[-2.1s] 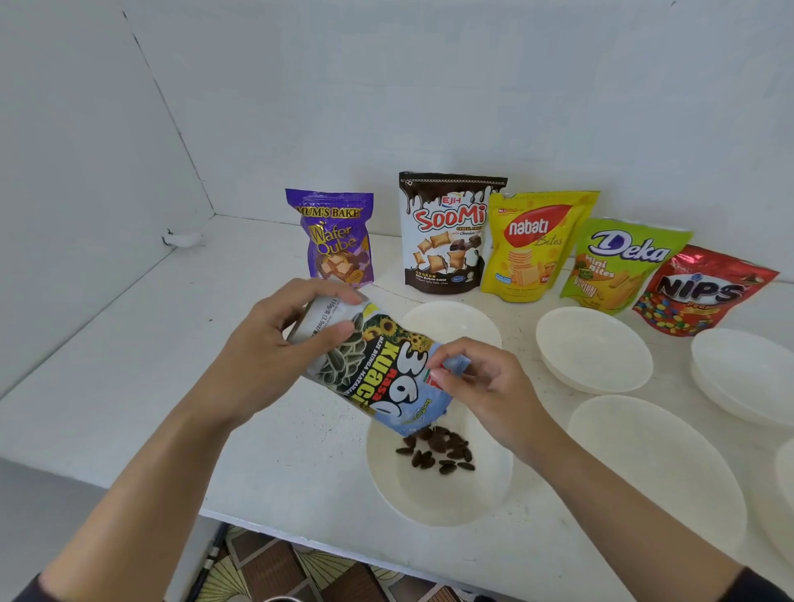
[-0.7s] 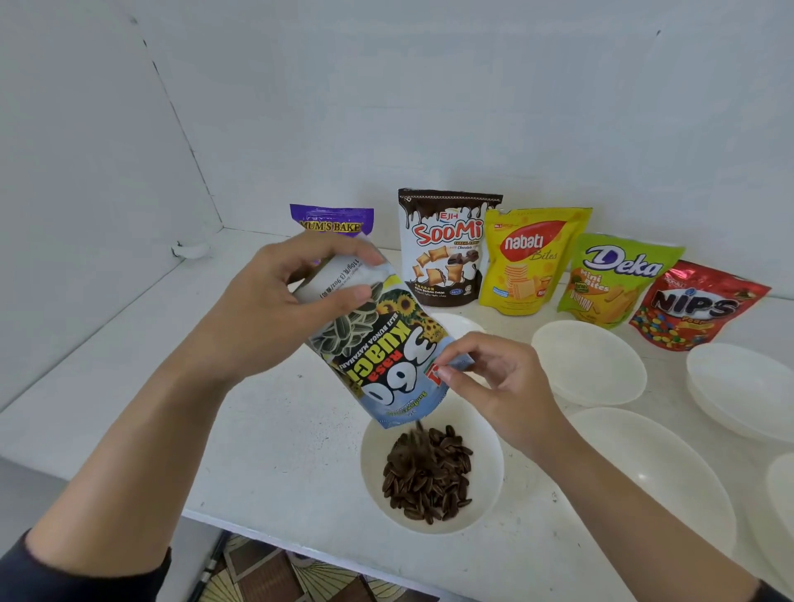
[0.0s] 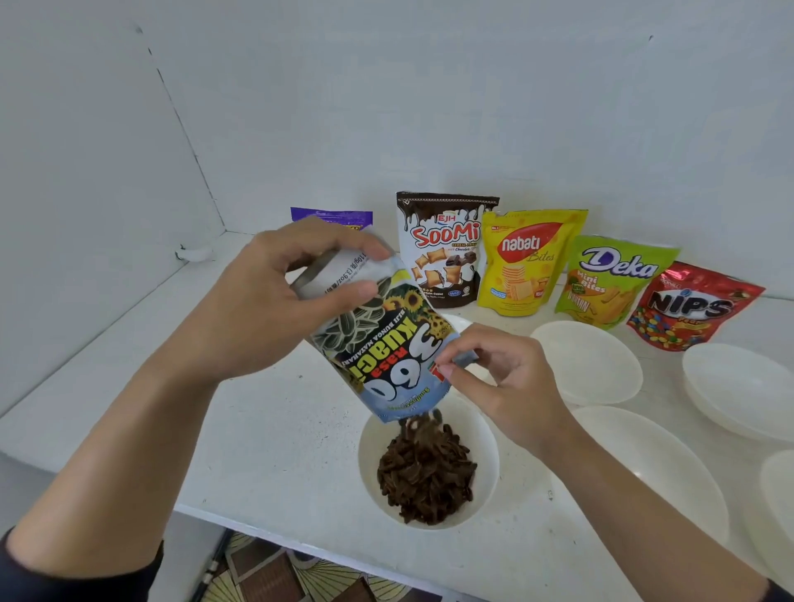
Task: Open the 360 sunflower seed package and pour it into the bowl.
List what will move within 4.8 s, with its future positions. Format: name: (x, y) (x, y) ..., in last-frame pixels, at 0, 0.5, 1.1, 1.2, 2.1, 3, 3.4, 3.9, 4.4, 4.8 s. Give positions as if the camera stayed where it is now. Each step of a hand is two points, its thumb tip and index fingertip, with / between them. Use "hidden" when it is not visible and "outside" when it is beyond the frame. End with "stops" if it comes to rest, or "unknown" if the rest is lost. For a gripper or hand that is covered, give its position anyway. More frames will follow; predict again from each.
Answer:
light blue 360 sunflower seed pouch: (381, 335) (401, 365) (413, 381) (413, 374) (422, 315) (368, 313) (339, 321) (272, 322) (16, 538) outside
left hand: (366, 284)/(377, 260) (395, 320)/(407, 296) (413, 326)/(431, 310) (415, 318)/(434, 305) (399, 344)/(418, 310) (369, 364)/(376, 337) (339, 339)/(347, 331) (245, 310)/(231, 271) outside outside
right hand: (444, 365)/(439, 365) (433, 389)/(429, 389) (418, 384)/(411, 371) (412, 378)/(406, 360) (428, 345)/(427, 334) (418, 324)/(424, 310) (375, 319)/(374, 291) (293, 289)/(300, 273) (60, 463)/(35, 453) outside

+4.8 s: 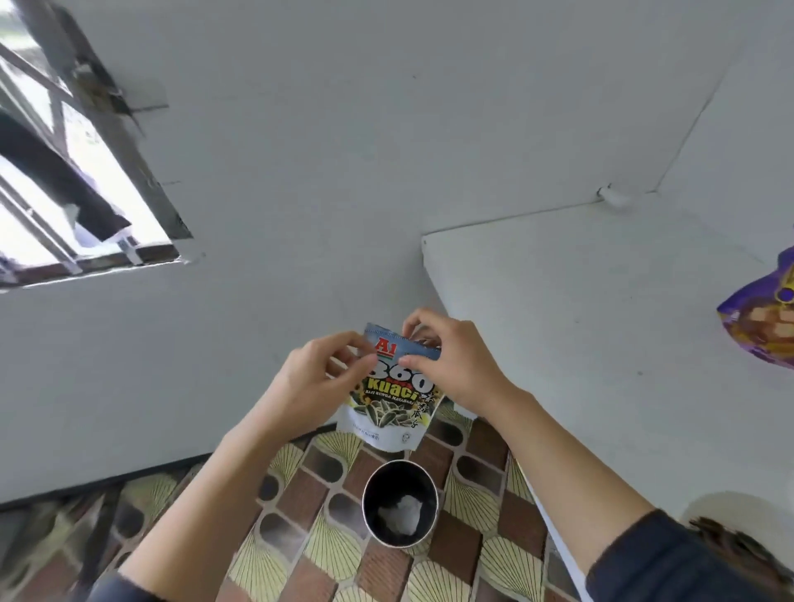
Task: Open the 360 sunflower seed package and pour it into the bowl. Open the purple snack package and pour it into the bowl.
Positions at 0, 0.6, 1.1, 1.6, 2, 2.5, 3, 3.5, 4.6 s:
light blue 360 sunflower seed pouch: (393, 387) (379, 449) (383, 494) (391, 501) (391, 501) hidden hidden hidden hidden
purple Wafer Qube snack pouch: (767, 313) (767, 313) (767, 313) (767, 313) (767, 313) (767, 313) (767, 313) (782, 309) (678, 377)
left hand: (374, 355)/(377, 358) (366, 439)/(369, 440) (375, 479)/(376, 481) (374, 364)/(375, 363) (468, 287)/(466, 288) outside outside outside (719, 293)/(721, 292)
right hand: (397, 361)/(405, 341) (390, 433)/(388, 429) (393, 478)/(390, 467) (397, 349)/(405, 337) (494, 289)/(508, 276) outside outside outside (773, 324)/(765, 316)

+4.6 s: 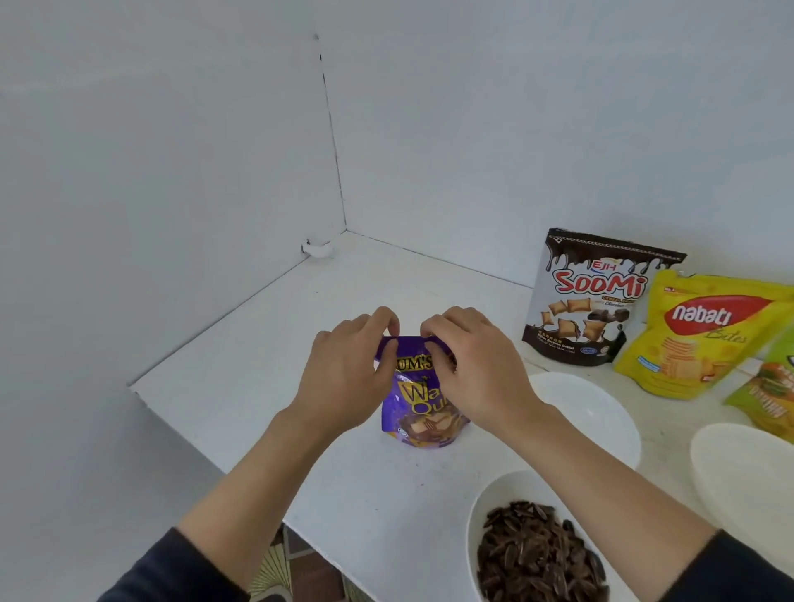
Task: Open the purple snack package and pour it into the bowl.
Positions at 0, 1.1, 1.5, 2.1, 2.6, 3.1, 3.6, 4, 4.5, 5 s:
purple Wafer Qube snack pouch: (422, 395) (421, 397) (416, 397) (419, 398) (423, 396) (438, 411) (445, 411) (445, 414) (446, 419) (448, 422)
left hand: (392, 338)/(393, 336) (391, 353)/(399, 340) (390, 352)/(389, 339) (391, 356)/(386, 341) (396, 356)/(394, 345) (442, 350)/(444, 360) (457, 355)/(459, 357) (453, 357)/(455, 361) (443, 374)/(460, 368) (448, 379)/(460, 373)
right hand: (434, 343)/(427, 340) (429, 352)/(421, 348) (415, 352)/(401, 345) (411, 348)/(399, 350) (423, 351)/(428, 346) (453, 347)/(447, 356) (462, 356)/(459, 359) (459, 361)/(459, 358) (456, 365)/(454, 368) (461, 371)/(457, 376)

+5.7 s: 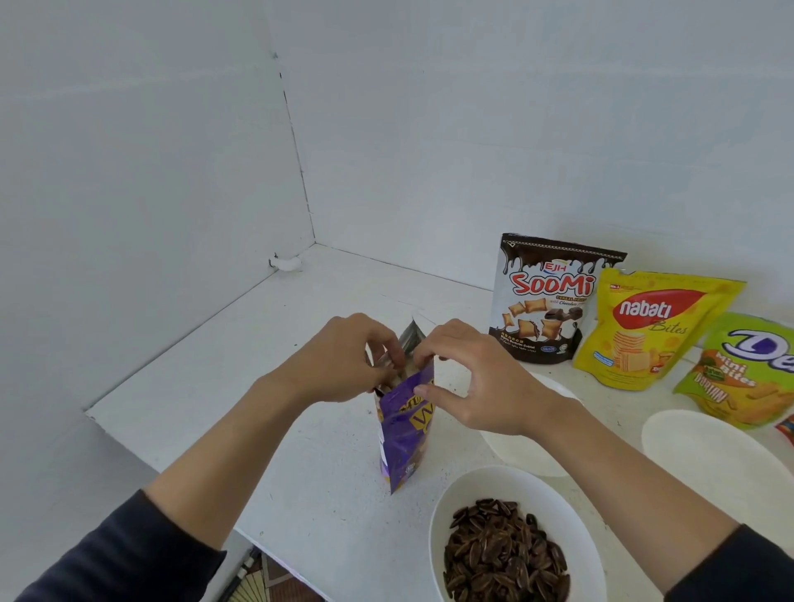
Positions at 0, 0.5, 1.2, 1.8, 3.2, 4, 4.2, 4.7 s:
purple Wafer Qube snack pouch: (404, 418) (403, 396) (402, 412) (403, 366) (627, 408) (635, 394) (671, 432) (751, 543)
left hand: (390, 369)/(403, 371) (366, 341)/(398, 348) (374, 344)/(398, 346) (371, 268)/(387, 286) (589, 412)/(576, 356) (567, 385)/(541, 314) (598, 418)/(579, 355) (687, 516)/(670, 458)
right hand: (416, 386)/(417, 371) (427, 373)/(431, 379) (420, 387)/(424, 385) (433, 309)/(443, 312) (690, 334)/(692, 312) (754, 366)/(766, 339) outside outside

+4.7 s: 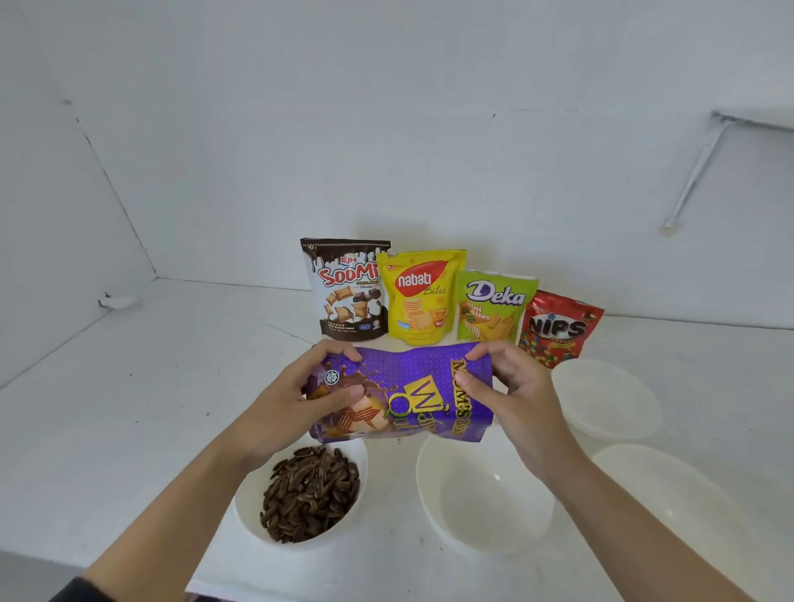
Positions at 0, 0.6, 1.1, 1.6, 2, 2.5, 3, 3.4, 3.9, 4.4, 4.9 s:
purple Wafer Qube snack pouch: (401, 393) (406, 427) (411, 402) (417, 407) (414, 371) (425, 397) (429, 395) (437, 370) (447, 404) (467, 380) (489, 405)
left hand: (358, 386)/(358, 358) (377, 392)/(376, 364) (388, 365)/(386, 334) (409, 376)/(408, 339) (400, 331)/(399, 296) (423, 362)/(422, 323) (431, 360)/(432, 323) (446, 334)/(446, 291) (472, 367)/(488, 323) (470, 348)/(479, 303) (487, 340)/(499, 319)
right hand: (460, 373)/(472, 362) (467, 417)/(481, 408) (481, 408)/(494, 397) (477, 427)/(497, 421) (481, 383)/(504, 379) (486, 417)/(506, 418) (472, 420)/(494, 415) (483, 396)/(505, 392) (475, 434)/(519, 431) (492, 414)/(541, 426) (488, 386)/(549, 398)

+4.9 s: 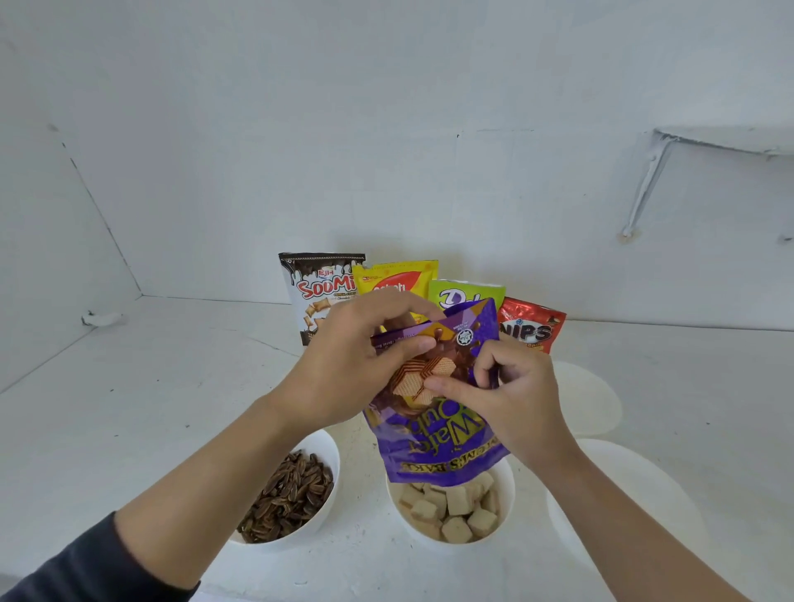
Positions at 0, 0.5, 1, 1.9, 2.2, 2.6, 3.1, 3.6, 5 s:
purple Wafer Qube snack pouch: (434, 397) (405, 359) (408, 376) (379, 357) (351, 354) (186, 383) outside outside outside
left hand: (431, 338)/(440, 318) (381, 286)/(390, 271) (351, 361)/(345, 299) (356, 421)/(322, 365) (317, 402)/(304, 378) (113, 416)/(116, 379) outside outside outside
right hand: (435, 380)/(489, 390) (433, 417)/(461, 369) (480, 369)/(517, 347) (443, 357)/(452, 343) (404, 336)/(418, 315) (244, 351)/(240, 325) outside outside outside

